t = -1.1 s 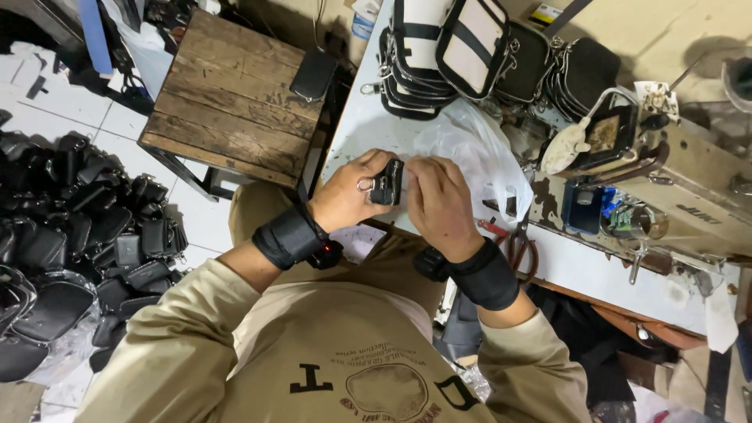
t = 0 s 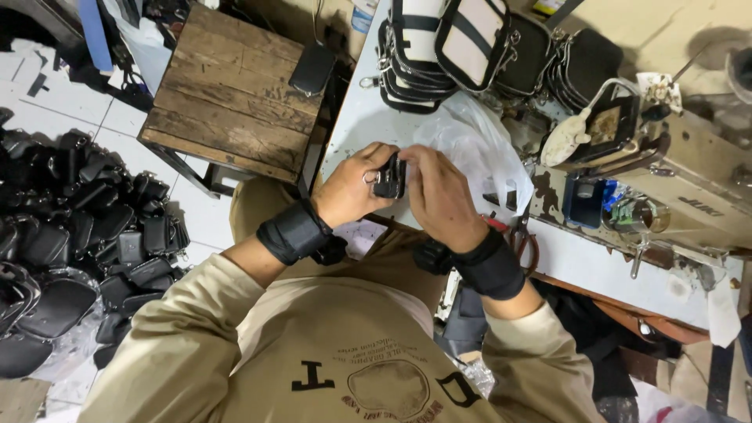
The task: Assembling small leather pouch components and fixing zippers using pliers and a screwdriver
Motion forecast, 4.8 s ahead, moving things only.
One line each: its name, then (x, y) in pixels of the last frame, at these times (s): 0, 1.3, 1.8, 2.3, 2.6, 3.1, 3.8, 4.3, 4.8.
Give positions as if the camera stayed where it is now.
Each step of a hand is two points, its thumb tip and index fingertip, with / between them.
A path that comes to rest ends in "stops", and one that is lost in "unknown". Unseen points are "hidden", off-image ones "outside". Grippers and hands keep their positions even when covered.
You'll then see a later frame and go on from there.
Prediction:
black leather zip pouch with key ring: (390, 179) (378, 176) (378, 177) (370, 195) (344, 202) (306, 190) (233, 56) (269, 20) (275, 20)
left hand: (393, 199)/(400, 152) (393, 191)/(394, 147) (394, 189)/(392, 135) (392, 203)/(391, 144) (333, 145)/(340, 121) (303, 185)/(302, 164) (285, 71)/(270, 50) (302, 51)/(264, 40) (297, 54)/(272, 43)
right hand: (415, 172)/(401, 154) (399, 173)/(384, 156) (391, 175)/(379, 149) (383, 219)/(397, 137) (371, 211)/(367, 146) (355, 212)/(333, 160) (334, 197)/(334, 175) (361, 200)/(353, 178) (357, 200)/(353, 179)

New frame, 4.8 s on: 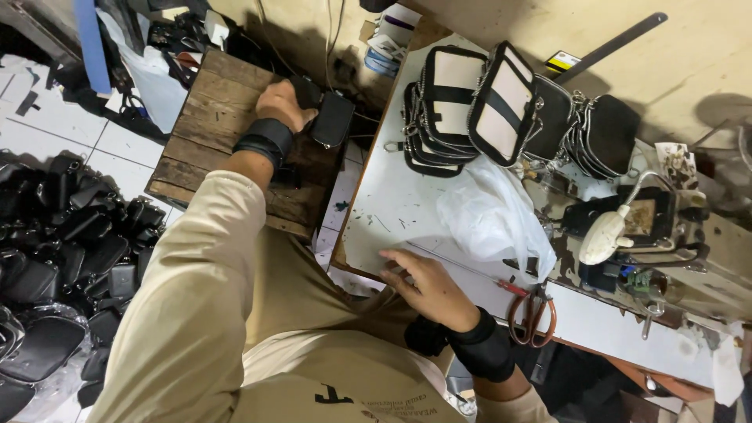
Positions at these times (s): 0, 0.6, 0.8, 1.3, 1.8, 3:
black leather zip pouch with key ring: (304, 95) (324, 110) (334, 118) (376, 151) stops
open black pouch with white lining and dark strap: (503, 105) (503, 105) (503, 105) (488, 74) (483, 17) (467, 46)
left hand: (318, 113)/(292, 101) (395, 117)/(392, 91) (444, 127)/(436, 101) (457, 81)/(451, 69) (438, 13)/(441, 2) (413, 40)/(418, 50)
right hand: (384, 277)/(378, 253) (391, 273)/(386, 253) (402, 280)/(397, 257) (432, 290)/(426, 263) (445, 292)/(441, 269) (440, 287)/(435, 265)

